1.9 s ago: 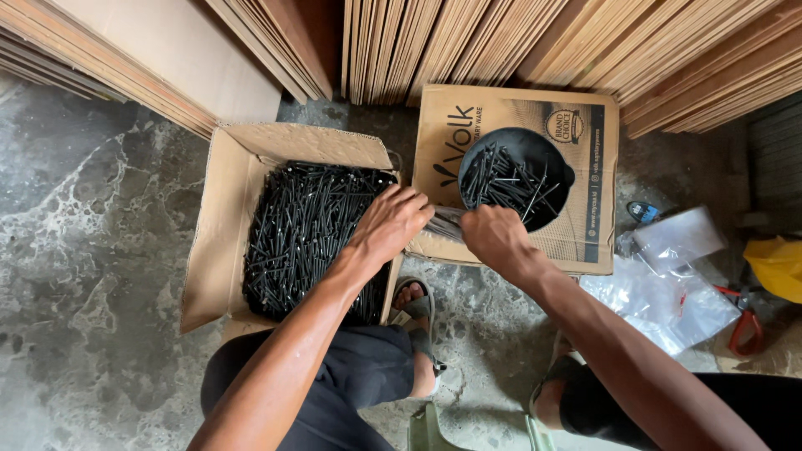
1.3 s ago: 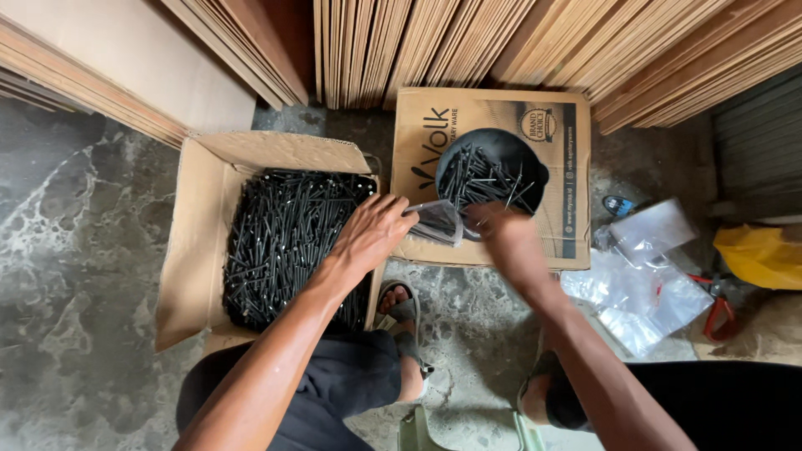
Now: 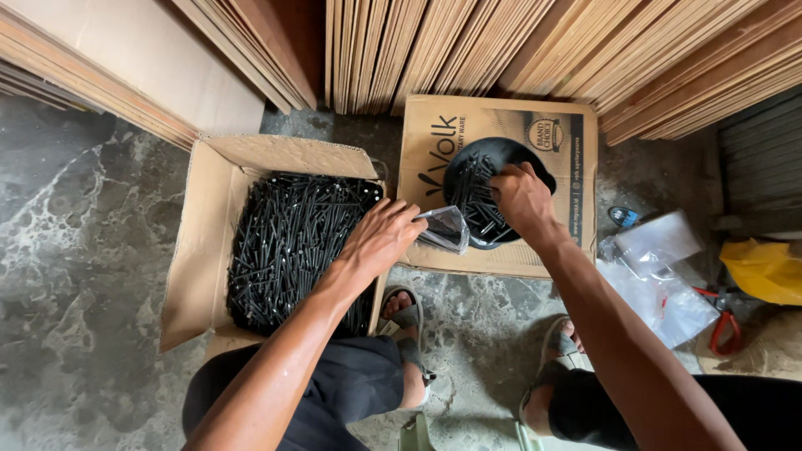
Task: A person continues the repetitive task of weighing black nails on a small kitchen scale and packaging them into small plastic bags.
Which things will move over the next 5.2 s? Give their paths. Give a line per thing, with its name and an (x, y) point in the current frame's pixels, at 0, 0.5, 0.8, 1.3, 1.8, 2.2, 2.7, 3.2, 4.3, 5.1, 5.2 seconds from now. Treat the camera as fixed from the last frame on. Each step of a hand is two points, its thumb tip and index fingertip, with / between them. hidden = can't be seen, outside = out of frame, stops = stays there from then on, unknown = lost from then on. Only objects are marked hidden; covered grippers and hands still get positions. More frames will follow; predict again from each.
right hand: (496, 191)/(492, 183) (492, 164)/(499, 159) (494, 187)/(498, 172) (540, 206)/(536, 201) (509, 205)/(511, 192) (522, 212)/(525, 199) (540, 212)/(539, 206) (445, 228)/(444, 219) (457, 241)/(457, 240) (481, 239)/(477, 244) (480, 237)/(471, 241)

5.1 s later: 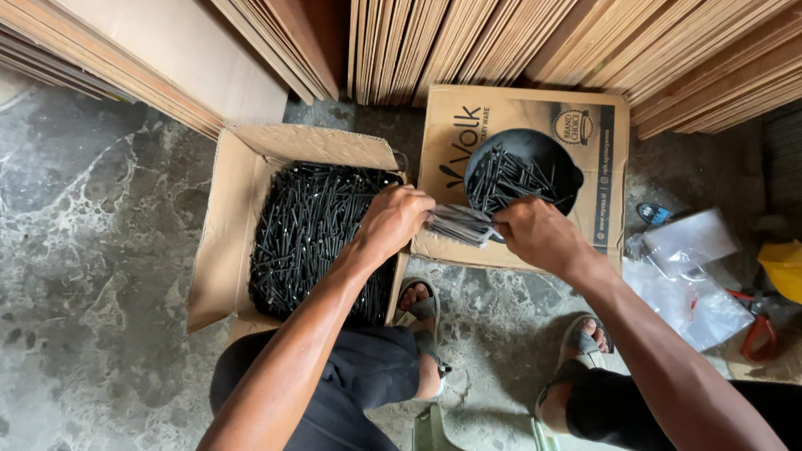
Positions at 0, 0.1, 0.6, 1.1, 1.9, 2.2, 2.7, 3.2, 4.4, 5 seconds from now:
left hand: (424, 220)/(428, 224) (423, 217)/(427, 221) (426, 215)/(429, 223) (425, 211)/(432, 222) (425, 211)/(433, 217) (430, 213)/(435, 220) (421, 212)/(433, 218) (426, 222)/(444, 214) (431, 221)/(431, 225) (425, 224)/(434, 221)
right hand: (503, 232)/(498, 237) (502, 230)/(492, 234) (500, 226)/(500, 239) (486, 236)/(490, 240) (483, 231)/(473, 221) (487, 234)/(480, 232) (489, 220)/(480, 212) (489, 225)/(479, 220) (502, 191)/(500, 183) (535, 162)/(537, 158)

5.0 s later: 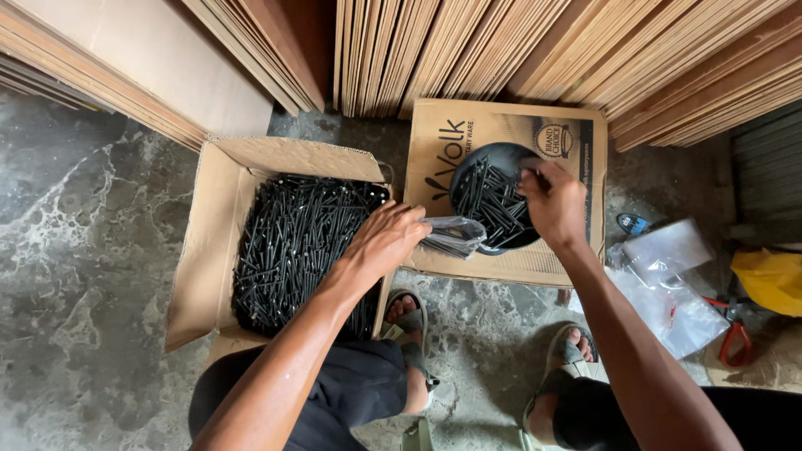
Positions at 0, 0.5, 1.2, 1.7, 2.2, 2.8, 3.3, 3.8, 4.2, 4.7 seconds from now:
right hand: (518, 176)/(520, 173) (524, 215)/(524, 201) (537, 220)/(535, 207) (497, 245)/(487, 232) (471, 235)/(470, 238) (475, 260)/(471, 233) (474, 250)/(469, 241) (470, 253)/(467, 257) (483, 242)/(477, 249) (479, 240)/(474, 235)

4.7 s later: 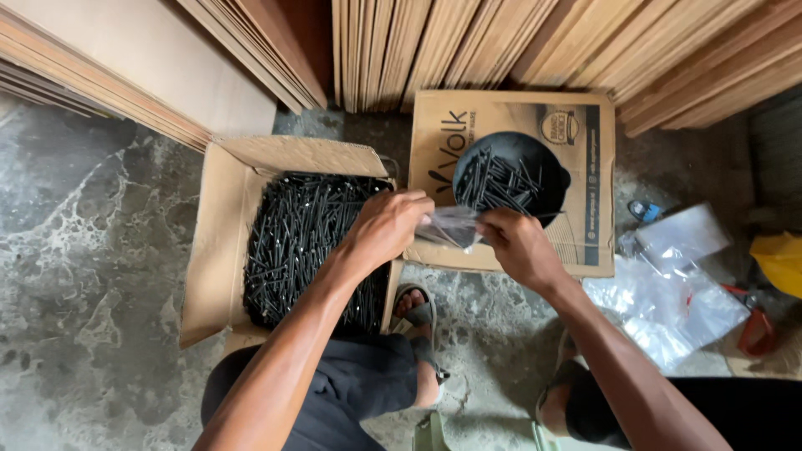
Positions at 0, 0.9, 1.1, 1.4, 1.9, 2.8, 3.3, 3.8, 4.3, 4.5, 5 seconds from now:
left hand: (414, 220)/(426, 222) (426, 225)/(424, 228) (426, 225)/(424, 231) (427, 220)/(424, 223) (425, 221)/(414, 230) (409, 211)/(410, 222) stops
right hand: (480, 230)/(476, 225) (487, 196)/(496, 195) (473, 186)/(486, 188) (486, 193)/(497, 200) (466, 210)/(472, 196) (468, 233)/(466, 227) (478, 218)/(476, 217) (475, 221)/(480, 232) (459, 225)/(463, 231) (450, 236)/(454, 233) (475, 226)/(467, 219)

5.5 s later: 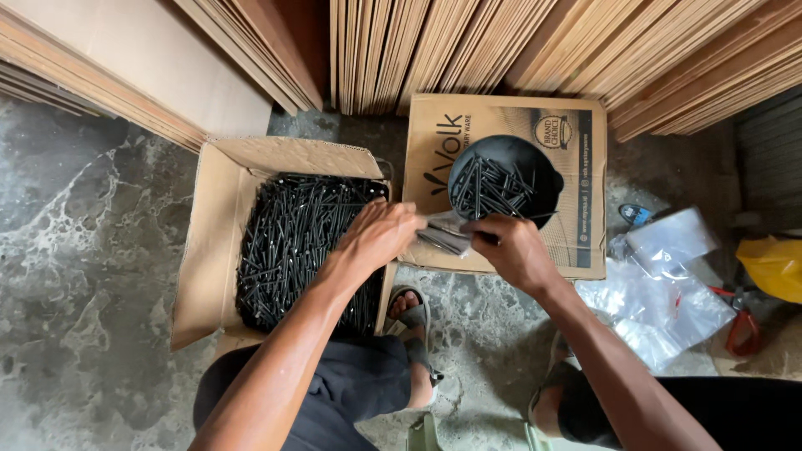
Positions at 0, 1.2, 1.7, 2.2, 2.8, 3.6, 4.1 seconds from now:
left hand: (408, 234)/(410, 241) (409, 228)/(405, 233) (406, 228)/(405, 234) (407, 230)/(404, 234) (408, 227)/(407, 232) (407, 223)/(408, 231) (402, 219)/(420, 215)
right hand: (470, 243)/(462, 231) (471, 195)/(485, 196) (473, 193)/(481, 191) (473, 185)/(482, 190) (502, 197)/(489, 188) (479, 209)/(492, 210) (501, 206)/(492, 208)

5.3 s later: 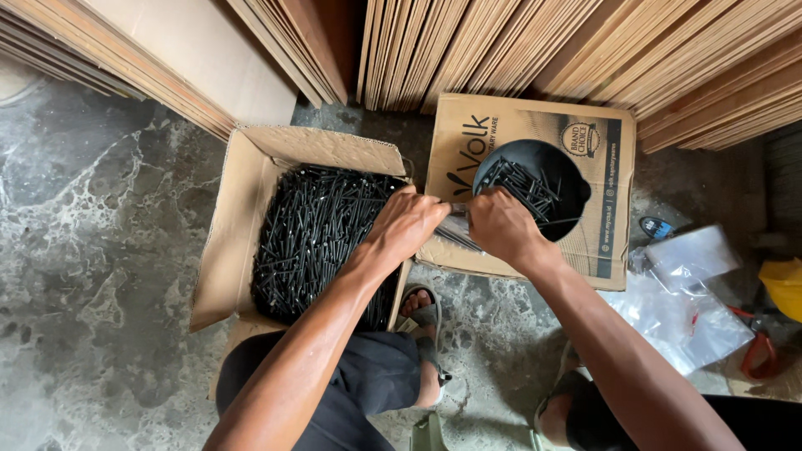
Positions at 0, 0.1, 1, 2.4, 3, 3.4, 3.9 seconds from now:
small clear plastic bag of nails: (456, 228) (458, 228) (470, 226) stops
right hand: (473, 220)/(482, 228) (478, 220)/(484, 230) (504, 233)/(503, 243) (501, 192)/(508, 179) (519, 179)/(523, 170) (543, 206)/(549, 193) (551, 232)/(549, 227)

